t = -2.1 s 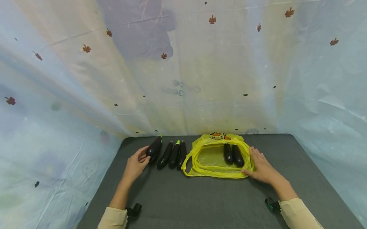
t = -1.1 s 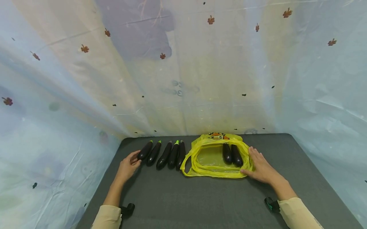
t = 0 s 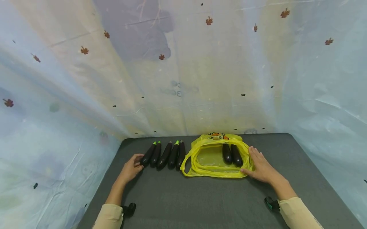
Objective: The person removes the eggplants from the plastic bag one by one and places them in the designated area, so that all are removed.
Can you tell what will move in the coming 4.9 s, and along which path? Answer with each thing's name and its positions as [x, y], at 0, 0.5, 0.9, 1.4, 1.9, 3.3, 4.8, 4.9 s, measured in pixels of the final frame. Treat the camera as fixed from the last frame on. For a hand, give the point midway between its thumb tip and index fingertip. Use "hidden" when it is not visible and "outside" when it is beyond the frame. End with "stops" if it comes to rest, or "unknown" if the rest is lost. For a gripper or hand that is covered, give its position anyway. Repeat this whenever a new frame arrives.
left hand: [140, 162] [141, 162] [141, 162] [141, 158] [150, 155] [191, 158] [218, 158] [220, 158]

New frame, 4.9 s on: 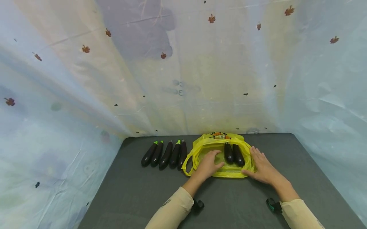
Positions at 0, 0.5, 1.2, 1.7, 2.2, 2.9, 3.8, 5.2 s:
dark purple eggplant: [228, 153] [228, 153] [229, 153] [229, 153] [228, 154] [226, 155] [218, 157] [199, 157]
left hand: [221, 158] [226, 158] [229, 157] [229, 156] [226, 155] [223, 158] [214, 163] [191, 164]

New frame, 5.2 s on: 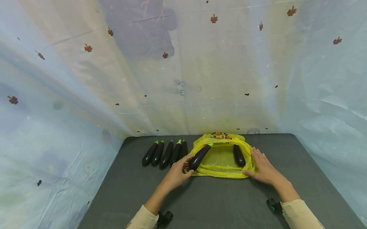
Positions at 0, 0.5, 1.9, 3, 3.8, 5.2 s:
dark purple eggplant: [200, 157] [194, 158] [167, 151] [146, 148] [140, 152] [143, 154]
left hand: [192, 164] [186, 164] [159, 158] [139, 155] [133, 158] [136, 160]

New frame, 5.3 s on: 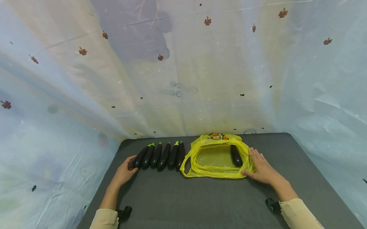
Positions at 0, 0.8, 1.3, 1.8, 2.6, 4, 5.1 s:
left hand: [134, 163] [134, 159] [143, 156] [158, 154] [183, 156] [215, 160] [232, 161]

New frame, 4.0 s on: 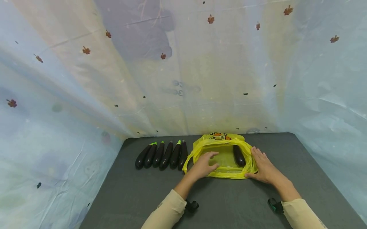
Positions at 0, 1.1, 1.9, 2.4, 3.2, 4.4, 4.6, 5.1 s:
dark purple eggplant: [239, 156] [239, 156] [239, 156] [239, 156] [237, 156] [230, 156] [227, 157] [222, 158]
left hand: [218, 160] [234, 160] [237, 159] [238, 159] [236, 159] [226, 161] [224, 162] [218, 164]

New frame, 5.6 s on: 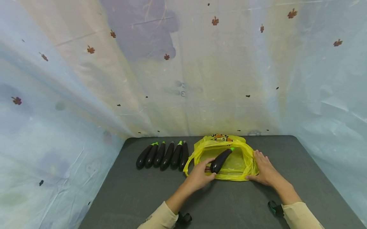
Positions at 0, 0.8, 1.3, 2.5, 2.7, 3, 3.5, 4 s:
dark purple eggplant: [221, 161] [207, 155] [193, 151] [159, 148] [153, 148] [145, 149] [137, 150] hidden
left hand: [214, 167] [200, 163] [186, 158] [152, 156] [146, 157] [139, 157] [130, 158] unknown

